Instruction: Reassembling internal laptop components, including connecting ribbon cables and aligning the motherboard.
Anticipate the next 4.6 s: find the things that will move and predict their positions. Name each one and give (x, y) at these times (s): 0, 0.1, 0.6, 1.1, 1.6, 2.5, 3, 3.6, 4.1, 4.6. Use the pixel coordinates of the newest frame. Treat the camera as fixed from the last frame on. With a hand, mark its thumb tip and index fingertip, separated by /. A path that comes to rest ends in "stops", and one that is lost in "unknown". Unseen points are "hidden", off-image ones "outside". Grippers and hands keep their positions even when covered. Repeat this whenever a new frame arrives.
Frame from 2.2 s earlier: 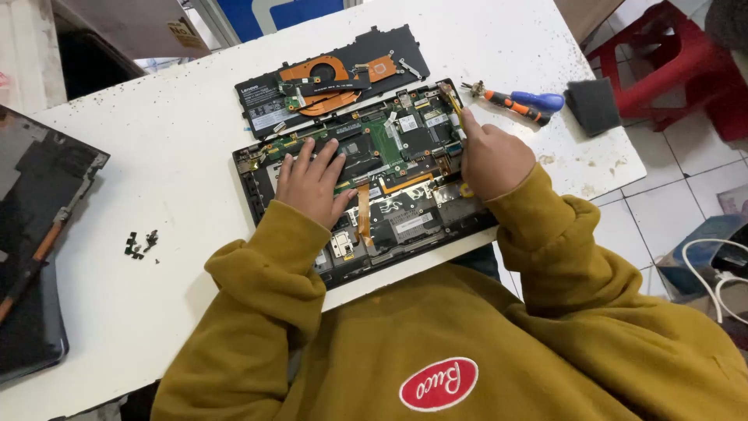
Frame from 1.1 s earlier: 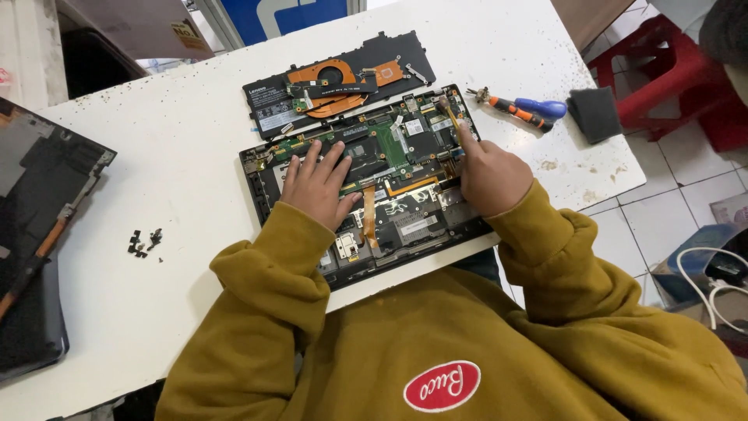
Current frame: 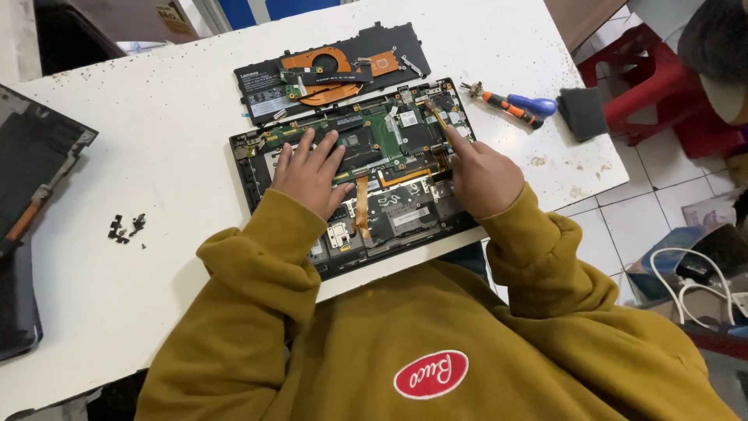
yellow toothbrush: (442, 122) (449, 118) (447, 126) (422, 139) (423, 151) (441, 150) (399, 144) (381, 135) (378, 134) (390, 149)
right hand: (456, 158)/(449, 126) (461, 156)/(457, 124) (453, 169)/(448, 134) (440, 181)/(431, 147) (439, 190)/(431, 159) (459, 192)/(452, 159) (418, 183)/(405, 153) (400, 174)/(387, 143) (402, 171)/(384, 141) (412, 188)/(398, 159)

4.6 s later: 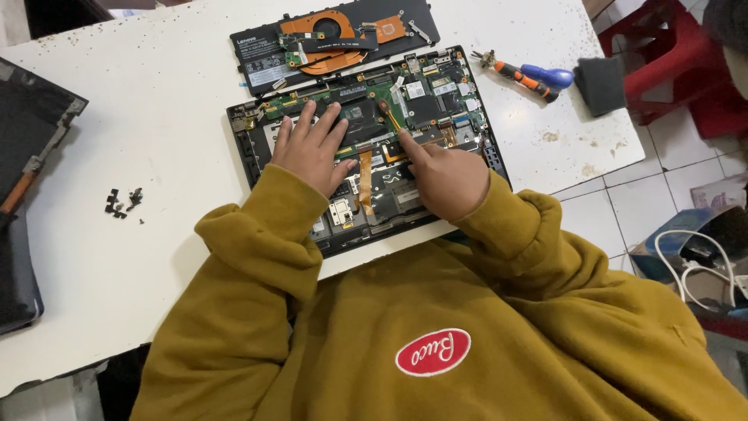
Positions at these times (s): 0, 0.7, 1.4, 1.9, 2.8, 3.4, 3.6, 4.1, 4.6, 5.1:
yellow toothbrush: (394, 123) (388, 127) (380, 109) (376, 102) (385, 113) (406, 138) (418, 128) (416, 135) (415, 150) (442, 125)
right hand: (417, 164)/(402, 133) (411, 175)/(395, 140) (398, 156)/(385, 121) (392, 149)/(380, 110) (405, 157)/(393, 124) (424, 184)/(412, 151) (435, 176)/(424, 138) (441, 175)/(424, 142) (441, 192)/(422, 161) (459, 168)/(447, 132)

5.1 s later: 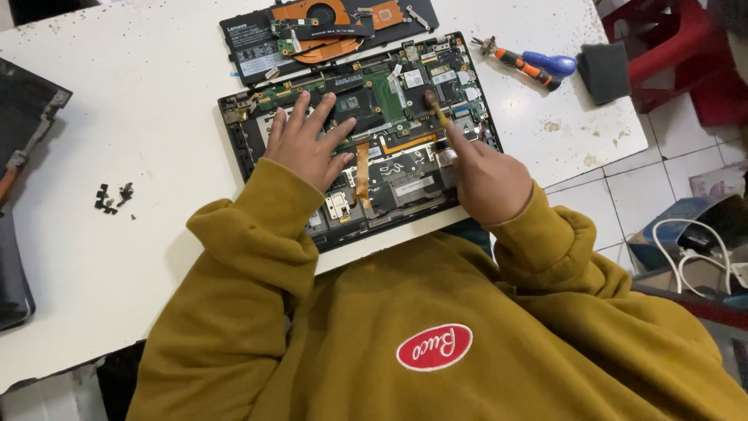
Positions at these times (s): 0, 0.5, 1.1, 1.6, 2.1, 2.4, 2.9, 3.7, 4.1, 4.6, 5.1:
yellow toothbrush: (441, 116) (454, 97) (462, 106) (480, 83) (474, 67) (472, 63) (491, 108) (516, 108) (504, 97) (493, 86) (493, 86)
right hand: (458, 159)/(446, 123) (471, 143)/(460, 109) (481, 152)/(470, 116) (491, 130)/(484, 94) (490, 113)/(480, 74) (489, 108)/(480, 72) (504, 154)/(494, 120) (523, 152)/(520, 115) (518, 136)/(511, 103) (484, 131)/(487, 124) (478, 120)/(484, 118)

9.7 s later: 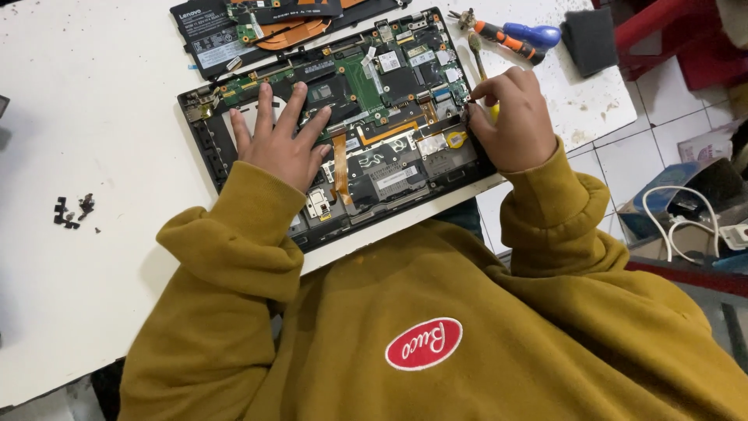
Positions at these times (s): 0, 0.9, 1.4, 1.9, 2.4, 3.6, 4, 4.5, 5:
yellow toothbrush: (483, 72) (483, 72) (483, 72) (483, 72) (504, 102) (477, 92) stops
right hand: (475, 104)/(476, 101) (470, 129)/(469, 123) (472, 143)/(464, 136) (488, 87)/(489, 68) (503, 116)/(507, 96) (492, 124)/(480, 94) (489, 124)/(479, 93) (492, 122)/(484, 91) (492, 121)/(484, 89)

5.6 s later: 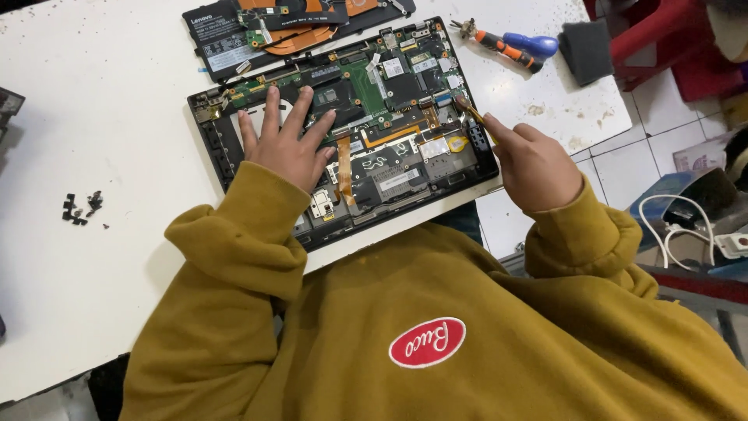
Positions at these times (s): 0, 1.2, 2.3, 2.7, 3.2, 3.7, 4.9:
yellow toothbrush: (477, 116) (492, 132) (518, 105) (487, 80) (473, 52) stops
right hand: (497, 146)/(485, 115) (506, 165)/(495, 135) (525, 139)/(525, 100) (501, 97)/(498, 78) (441, 88)/(443, 90) (444, 95)/(445, 93) (439, 103)/(445, 103)

